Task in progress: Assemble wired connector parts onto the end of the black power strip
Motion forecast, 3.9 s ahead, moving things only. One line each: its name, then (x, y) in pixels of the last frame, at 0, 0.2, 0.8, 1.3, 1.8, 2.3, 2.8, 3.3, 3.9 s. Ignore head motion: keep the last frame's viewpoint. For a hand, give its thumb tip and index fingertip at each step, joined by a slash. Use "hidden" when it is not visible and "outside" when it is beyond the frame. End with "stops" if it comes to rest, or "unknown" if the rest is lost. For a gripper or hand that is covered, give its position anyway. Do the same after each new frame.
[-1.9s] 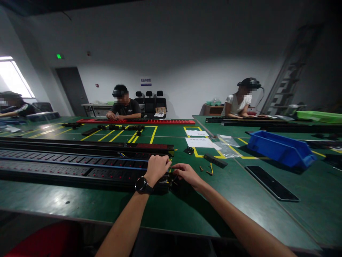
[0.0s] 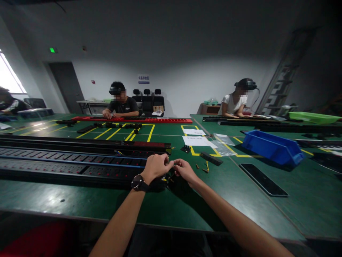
right hand: (173, 167)/(172, 164) (173, 168)/(172, 164) (171, 169)/(169, 165) (173, 169)/(169, 167) (173, 170)/(168, 166) (173, 170)/(168, 166) (173, 169)/(169, 163) (208, 150)/(207, 146) (185, 152)/(186, 146)

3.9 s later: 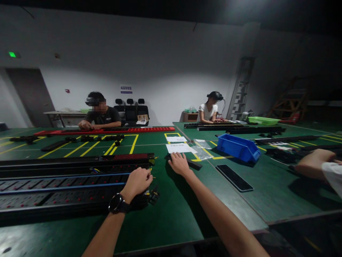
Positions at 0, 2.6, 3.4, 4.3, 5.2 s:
black plastic cover piece: (196, 166) (188, 163) (169, 175) (157, 177) (155, 180)
right hand: (169, 161)/(170, 156) (185, 156)/(187, 158) (164, 180)/(165, 172) (160, 187)/(156, 173) (159, 178)/(152, 175)

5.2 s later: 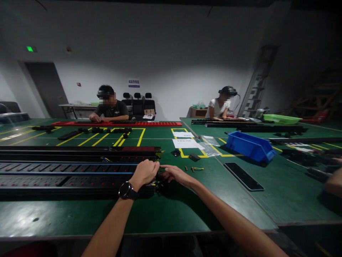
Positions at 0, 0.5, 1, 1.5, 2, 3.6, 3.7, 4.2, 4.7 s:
left hand: (159, 163)/(155, 171) (159, 163)/(155, 171) (159, 163)/(155, 171) (158, 159)/(155, 171) (158, 160)/(155, 171) (154, 157)/(151, 167) stops
right hand: (165, 170)/(158, 166) (164, 169)/(158, 169) (170, 184)/(162, 178) (165, 185)/(158, 182) (162, 184)/(157, 183) (184, 157)/(182, 150) (191, 155)/(190, 149) (195, 166)/(192, 163) (192, 162)/(189, 162)

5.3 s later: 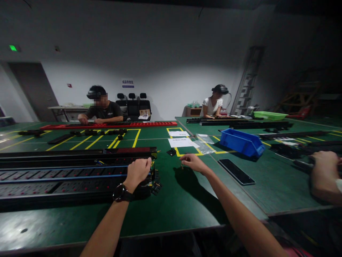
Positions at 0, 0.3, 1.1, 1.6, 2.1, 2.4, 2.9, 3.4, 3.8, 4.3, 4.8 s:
short yellow wire with terminals: (182, 164) (180, 164) hidden hidden hidden hidden (192, 167) stops
small brass terminal: hidden hidden hidden hidden hidden hidden hidden (166, 166) (163, 169) (152, 164) hidden
left hand: (150, 158)/(148, 169) (151, 158)/(148, 169) (151, 159)/(148, 168) (151, 159)/(148, 169) (150, 159)/(148, 169) (150, 158)/(148, 169) (151, 159)/(148, 169) (158, 166)/(157, 168) (164, 171)/(163, 171) (156, 163)/(155, 164) (146, 157)/(146, 160)
right hand: (182, 162)/(179, 161) (180, 162)/(178, 162) (172, 173)/(168, 175) (178, 160)/(176, 160) (184, 162)/(182, 162) (179, 166)/(174, 164) (174, 169)/(173, 170) (166, 168)/(167, 167) (163, 168)/(164, 169) (171, 167)/(168, 159) (168, 168)/(164, 161)

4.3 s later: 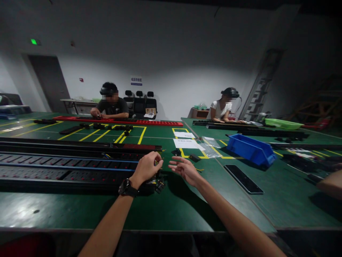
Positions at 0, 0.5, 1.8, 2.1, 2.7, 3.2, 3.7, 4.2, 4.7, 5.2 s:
left hand: (162, 161)/(160, 162) (152, 155)/(152, 157) (157, 156)/(157, 157) (158, 157)/(158, 157) (159, 158)/(157, 157) (158, 157)/(158, 157) stops
right hand: (176, 166)/(173, 158) (173, 168)/(169, 160) (164, 165)/(157, 158) (164, 166)/(156, 159) unknown

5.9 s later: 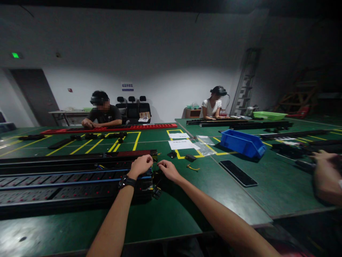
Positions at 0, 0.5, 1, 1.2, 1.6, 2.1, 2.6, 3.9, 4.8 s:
black plastic cover piece: (190, 158) (190, 158) (190, 158) (190, 158) (190, 158) (190, 158) (190, 158) hidden (160, 165)

